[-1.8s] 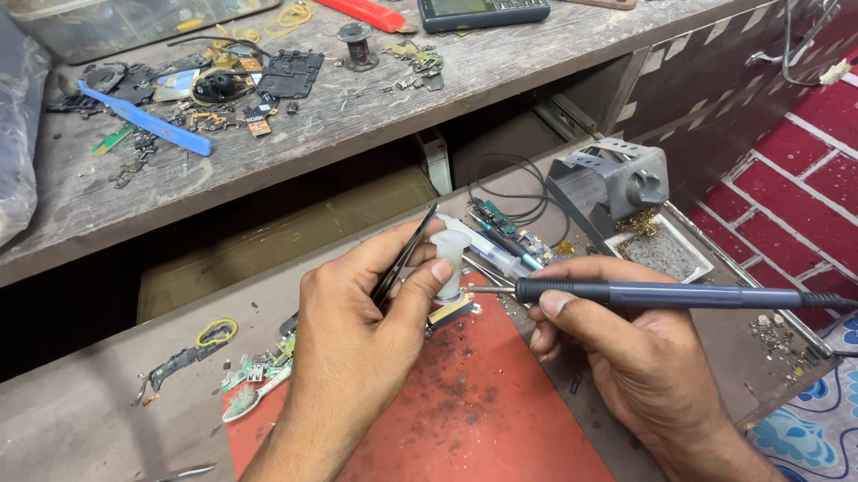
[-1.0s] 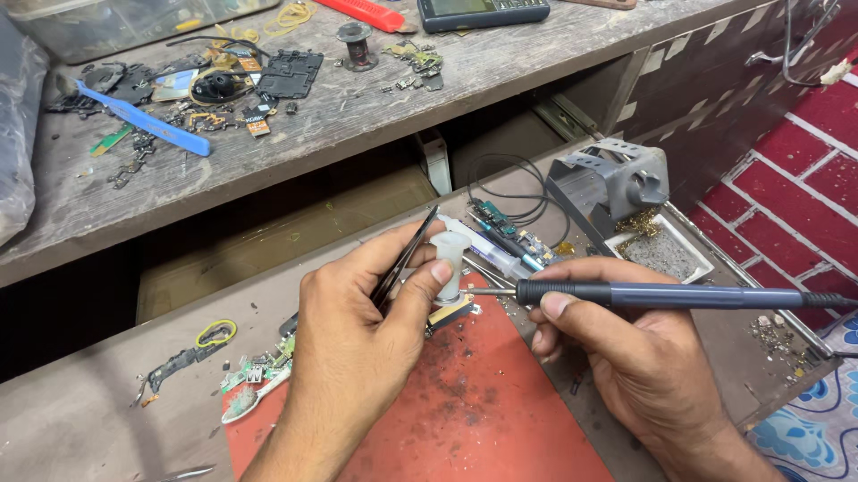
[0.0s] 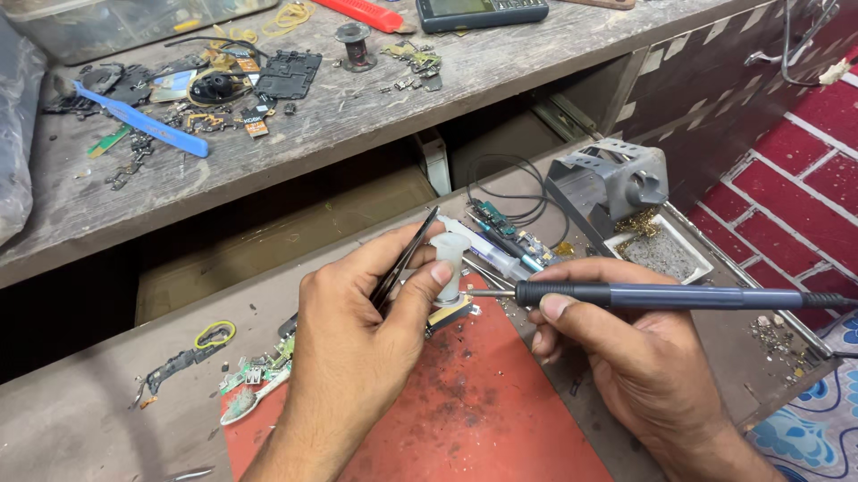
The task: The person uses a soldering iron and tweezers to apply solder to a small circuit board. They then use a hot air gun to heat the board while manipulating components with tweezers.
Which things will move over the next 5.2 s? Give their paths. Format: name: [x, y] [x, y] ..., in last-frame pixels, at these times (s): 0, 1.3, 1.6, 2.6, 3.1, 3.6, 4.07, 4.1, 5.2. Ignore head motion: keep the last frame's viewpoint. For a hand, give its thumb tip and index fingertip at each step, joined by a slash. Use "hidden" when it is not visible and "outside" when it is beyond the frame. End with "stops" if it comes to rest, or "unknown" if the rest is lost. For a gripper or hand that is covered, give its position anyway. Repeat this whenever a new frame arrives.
blue-grey soldering iron: [649, 296] [649, 306] [642, 336] [589, 312] [589, 317] [591, 333] [589, 316] stops
black tweezers: [405, 258] [349, 206] [374, 284] [374, 284] [367, 284] stops
white plastic solder spool: [449, 268] [401, 250] stops
left hand: [437, 271]/[433, 231] [361, 244]/[379, 206] [397, 292]/[415, 262] [392, 298]/[391, 303] [387, 299]/[385, 299] [383, 297]/[382, 298] stops
right hand: [560, 302]/[540, 282] [552, 307]/[533, 284] [547, 316]/[531, 295] [494, 335]/[487, 317] [496, 338]/[489, 316] [498, 346]/[491, 330] [494, 335]/[487, 320] stops

